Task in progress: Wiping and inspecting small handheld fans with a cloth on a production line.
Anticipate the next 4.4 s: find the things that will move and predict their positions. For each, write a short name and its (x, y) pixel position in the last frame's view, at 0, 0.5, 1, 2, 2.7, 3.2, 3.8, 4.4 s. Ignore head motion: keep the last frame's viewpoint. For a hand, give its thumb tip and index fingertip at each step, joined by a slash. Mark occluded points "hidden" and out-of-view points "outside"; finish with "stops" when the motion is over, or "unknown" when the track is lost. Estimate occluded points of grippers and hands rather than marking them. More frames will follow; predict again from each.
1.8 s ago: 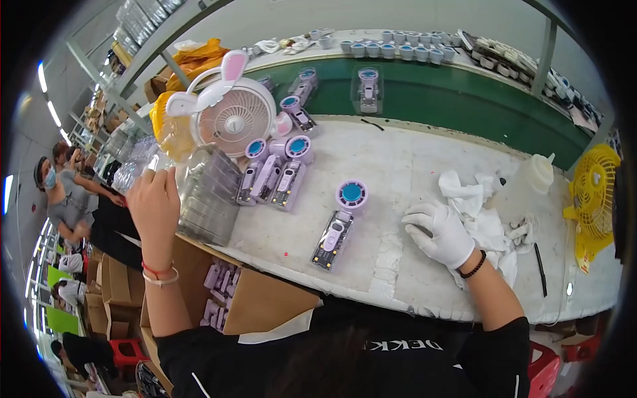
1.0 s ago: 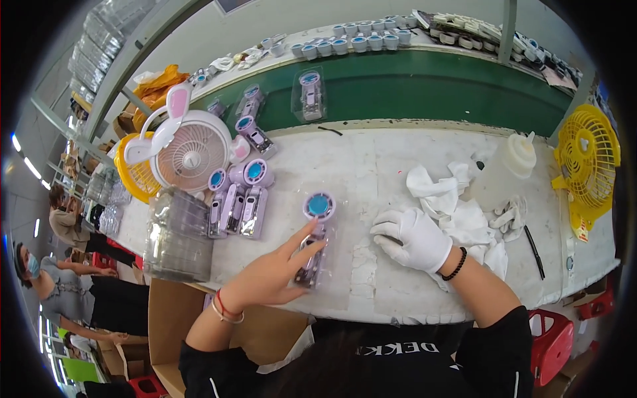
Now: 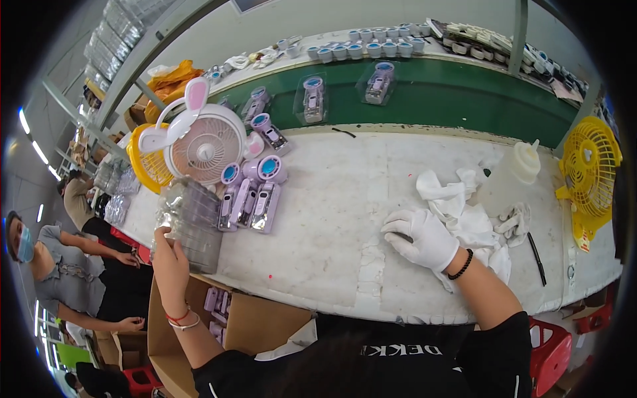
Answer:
purple handheld fan: (267, 193) (267, 193) (267, 193) (405, 116) (402, 97) stops
purple handheld fan: (270, 132) (270, 132) (270, 132) (270, 132) (264, 131) (249, 134) (318, 215) (325, 224)
clear plastic tray: (184, 214) (180, 211) (244, 166) (409, 116) (401, 99) stops
left hand: (177, 238)/(173, 232) (180, 235)/(168, 243) (248, 201)/(245, 199) (410, 120)/(405, 103) (294, 148)/(283, 133) (271, 129)/(251, 129) (309, 244)/(304, 217) (180, 234)/(176, 237)

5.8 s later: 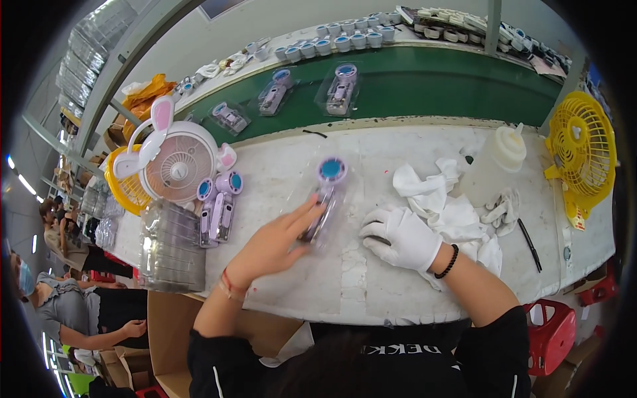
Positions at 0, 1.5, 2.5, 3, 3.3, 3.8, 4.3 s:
purple handheld fan: (323, 197) (362, 81) stops
purple handheld fan: (224, 207) (224, 207) (224, 207) (250, 222) (294, 187) (433, 79) (359, 83)
clear plastic tray: (324, 197) (362, 83) stops
clear plastic tray: hidden hidden (128, 222) (242, 228) (298, 184) (433, 80) (360, 86)
left hand: (303, 252)/(323, 207) (233, 255)/(224, 244) (157, 240)/(152, 253) (254, 275)/(253, 220) (293, 237)/(299, 188) (434, 140)/(434, 105) (162, 254)/(156, 252)

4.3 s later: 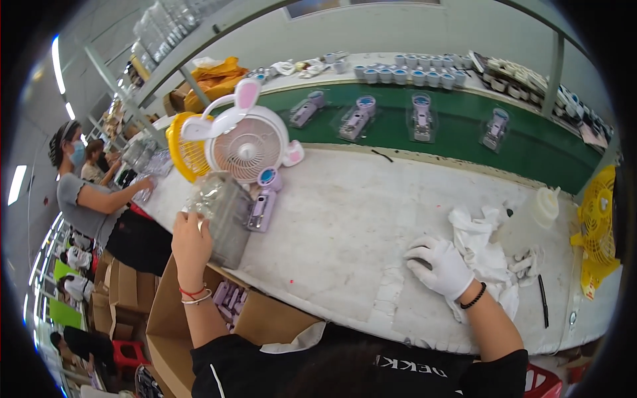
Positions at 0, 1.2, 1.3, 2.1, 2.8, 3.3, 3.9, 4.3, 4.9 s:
purple handheld fan: (263, 199) (263, 199) (263, 199) (292, 201) (296, 200) (295, 202) (300, 203) (334, 208) (435, 182)
clear plastic tray: (209, 204) (283, 206) (300, 212) (322, 220) (309, 207) (296, 205) (301, 205) (335, 210) (435, 184)
left hand: (209, 220)/(203, 216) (280, 215)/(274, 219) (285, 219)/(280, 220) (296, 213)/(293, 187) (311, 237)/(303, 214) (296, 218)/(289, 191) (301, 247)/(300, 233) (332, 255)/(332, 243) (416, 223)/(427, 214)

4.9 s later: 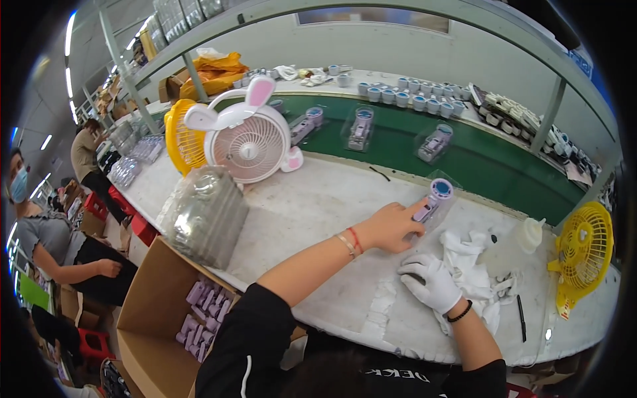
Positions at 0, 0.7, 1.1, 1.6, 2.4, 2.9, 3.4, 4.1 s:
purple handheld fan: (430, 206) (460, 169) stops
clear plastic tray: (430, 208) (459, 170) stops
small clear plastic bag: hidden hidden hidden (182, 202) (153, 189) (153, 189) hidden hidden
left hand: (407, 242)/(418, 235) (352, 247)/(370, 219) (174, 238)/(160, 220) (177, 215)/(174, 211) (163, 214)/(159, 208) (169, 330)/(177, 312) (330, 308)/(340, 297) (261, 250)/(238, 223)
right hand: (407, 279)/(404, 273) (410, 279)/(406, 273) (411, 277)/(408, 272) (413, 279)/(409, 273) (414, 281)/(410, 274) (448, 327)/(445, 303) (519, 371)/(523, 360) (526, 366)/(528, 355)

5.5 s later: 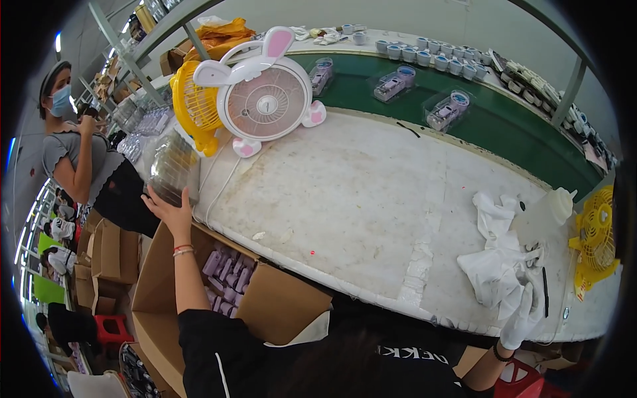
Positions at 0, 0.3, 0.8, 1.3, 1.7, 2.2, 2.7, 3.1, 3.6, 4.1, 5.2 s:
stack of clear plastic trays: (171, 167) (152, 105) stops
left hand: (184, 189)/(149, 185) (211, 204)/(200, 187) (205, 222)/(205, 225) (259, 306)/(255, 295) (250, 315)/(251, 307) (214, 250)/(206, 256) (376, 196)/(376, 192) (398, 187)/(397, 186) (392, 181)/(389, 178) (387, 178)/(385, 177) (396, 185)/(394, 184)
right hand: (527, 287)/(527, 274) (515, 278)/(515, 262) (495, 280)/(492, 268) (490, 260)/(486, 250) (491, 258)/(488, 247) (483, 224)/(480, 214) (473, 226)/(470, 219) (474, 228)/(471, 220) (472, 229)/(469, 221) (468, 229)/(465, 221) (473, 230)/(470, 223)

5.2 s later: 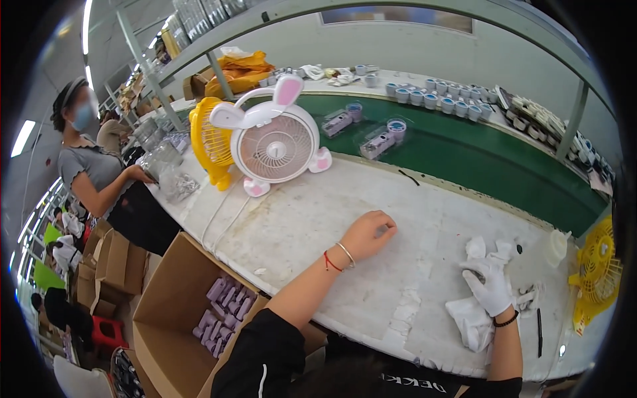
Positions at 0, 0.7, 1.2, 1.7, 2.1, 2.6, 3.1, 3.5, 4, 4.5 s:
left hand: (394, 231)/(392, 230) (394, 232)/(392, 230) (394, 232)/(393, 231) (394, 232)/(392, 231) (395, 232)/(393, 232) (350, 190)/(330, 164) (316, 177)/(287, 159) (311, 177)/(279, 162) (302, 177)/(270, 163) unknown

